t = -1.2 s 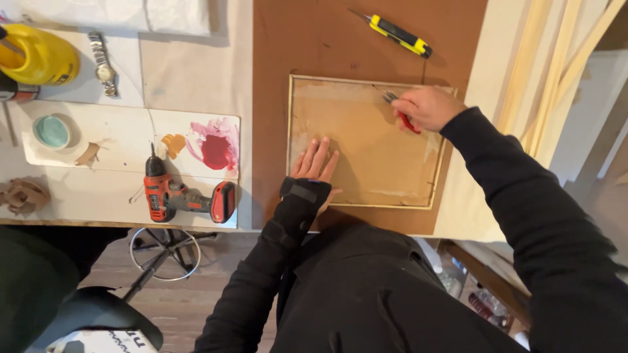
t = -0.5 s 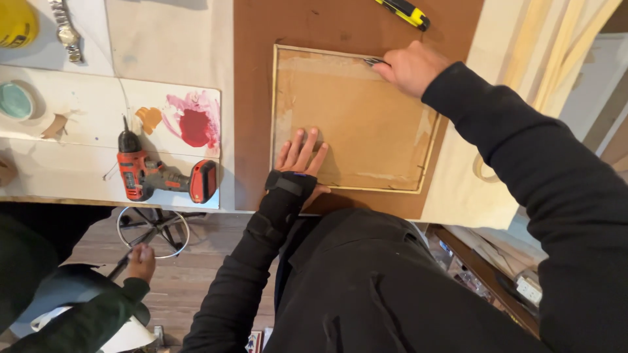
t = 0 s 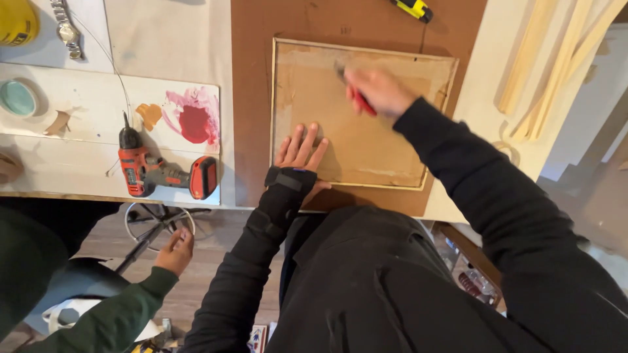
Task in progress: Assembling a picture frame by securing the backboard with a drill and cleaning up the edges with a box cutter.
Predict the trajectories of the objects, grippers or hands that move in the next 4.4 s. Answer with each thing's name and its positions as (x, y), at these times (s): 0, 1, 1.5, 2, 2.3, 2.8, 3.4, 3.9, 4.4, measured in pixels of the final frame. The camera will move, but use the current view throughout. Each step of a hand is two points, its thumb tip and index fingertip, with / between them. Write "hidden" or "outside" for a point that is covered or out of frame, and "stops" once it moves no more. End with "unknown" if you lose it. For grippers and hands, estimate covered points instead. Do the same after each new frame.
red-handled pliers: (355, 90) (449, 62) (456, 55) outside outside stops
yellow and black box cutter: (411, 6) (411, 6) (411, 6) (411, 6) outside (436, 106) (425, 101) stops
left hand: (327, 191)/(325, 141) (345, 189)/(334, 146) (345, 189)/(334, 147) (337, 188)/(333, 148) (339, 181)/(335, 144) (412, 100)/(396, 41) (407, 93)/(394, 46) stops
right hand: (349, 73)/(351, 98) (437, 70)/(451, 75) (443, 62)/(463, 59) (429, 7)/(435, 5) (389, 5)/outside (429, 124)/(442, 88) (422, 115)/(431, 83) stops

